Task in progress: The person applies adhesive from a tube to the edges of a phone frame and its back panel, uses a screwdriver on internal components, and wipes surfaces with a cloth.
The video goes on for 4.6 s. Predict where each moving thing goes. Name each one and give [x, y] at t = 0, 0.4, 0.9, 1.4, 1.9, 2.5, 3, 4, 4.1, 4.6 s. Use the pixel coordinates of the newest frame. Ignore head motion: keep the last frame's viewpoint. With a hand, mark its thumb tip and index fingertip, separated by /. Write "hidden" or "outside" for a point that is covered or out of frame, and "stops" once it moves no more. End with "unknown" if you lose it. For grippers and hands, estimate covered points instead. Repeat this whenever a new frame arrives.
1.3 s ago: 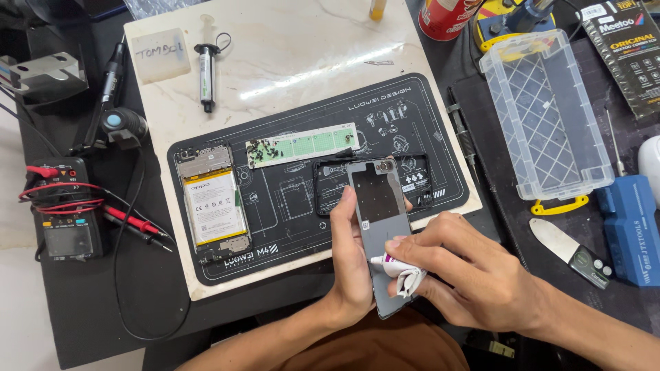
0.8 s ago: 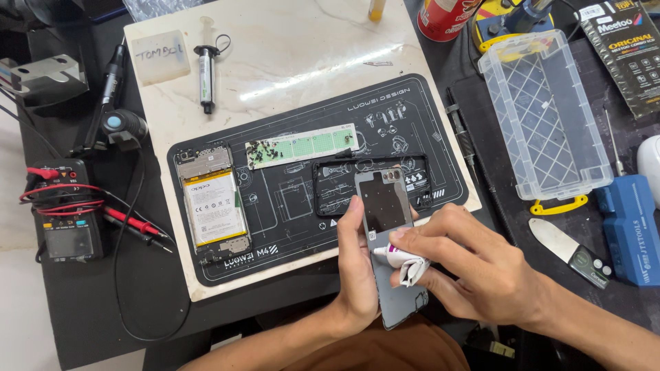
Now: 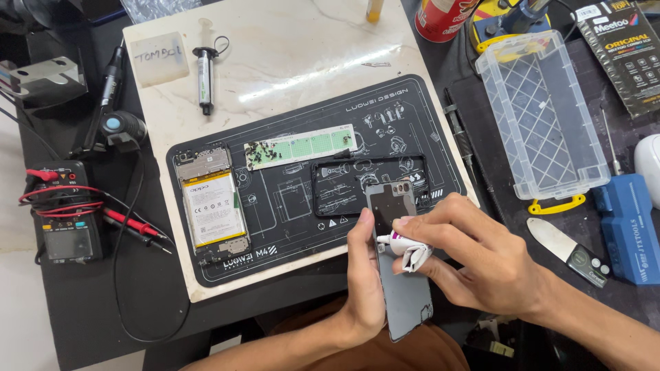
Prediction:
phone back panel: [399, 260] [399, 260] [399, 262] [404, 268] [409, 276] [411, 275] [384, 228] [427, 190] [392, 169] [381, 173]
white adhesive tube: [407, 249] [409, 249] [409, 244] [411, 236] [415, 226] [455, 137] [482, 108] [473, 115] stops
black phone frame: [369, 187] [369, 187] [369, 187] [369, 187] [369, 187] [369, 187] [369, 187] [369, 187] [369, 187] [360, 176]
left hand: [360, 213]/[414, 236] [360, 213]/[414, 235] [359, 215]/[414, 232] [365, 221]/[416, 240] [371, 228]/[424, 261] [373, 224]/[435, 245] [381, 221]/[383, 196] [353, 222]/[337, 144] [311, 193]/[288, 130] [298, 218]/[286, 175]
right hand: [407, 264]/[404, 227] [410, 263]/[406, 225] [413, 258]/[405, 220] [411, 252]/[407, 211] [419, 241]/[412, 202] [446, 163]/[459, 131] [468, 144]/[468, 125] [460, 240]/[420, 160] [439, 229]/[417, 160] [407, 212]/[385, 167]

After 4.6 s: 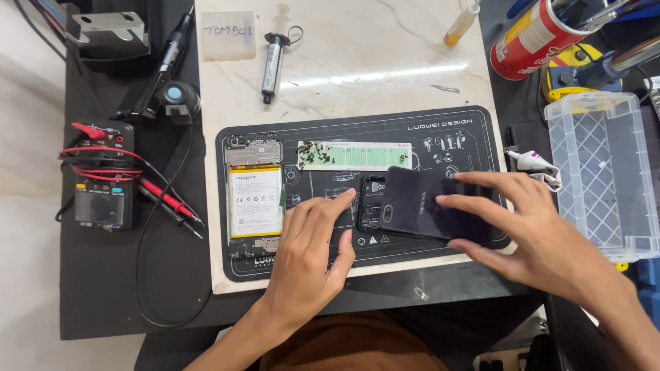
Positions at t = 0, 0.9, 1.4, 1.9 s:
phone back panel: [437, 207] [555, 156] [582, 155] [514, 213]
black phone frame: [418, 206] [430, 213] [435, 212] [398, 222]
left hand: [348, 238]/[349, 192] [368, 244]/[388, 163] [382, 246]/[401, 162] [387, 252]/[368, 150]
right hand: [457, 253]/[444, 203] [562, 224]/[590, 150] [583, 228]/[613, 147] [599, 248]/[482, 210]

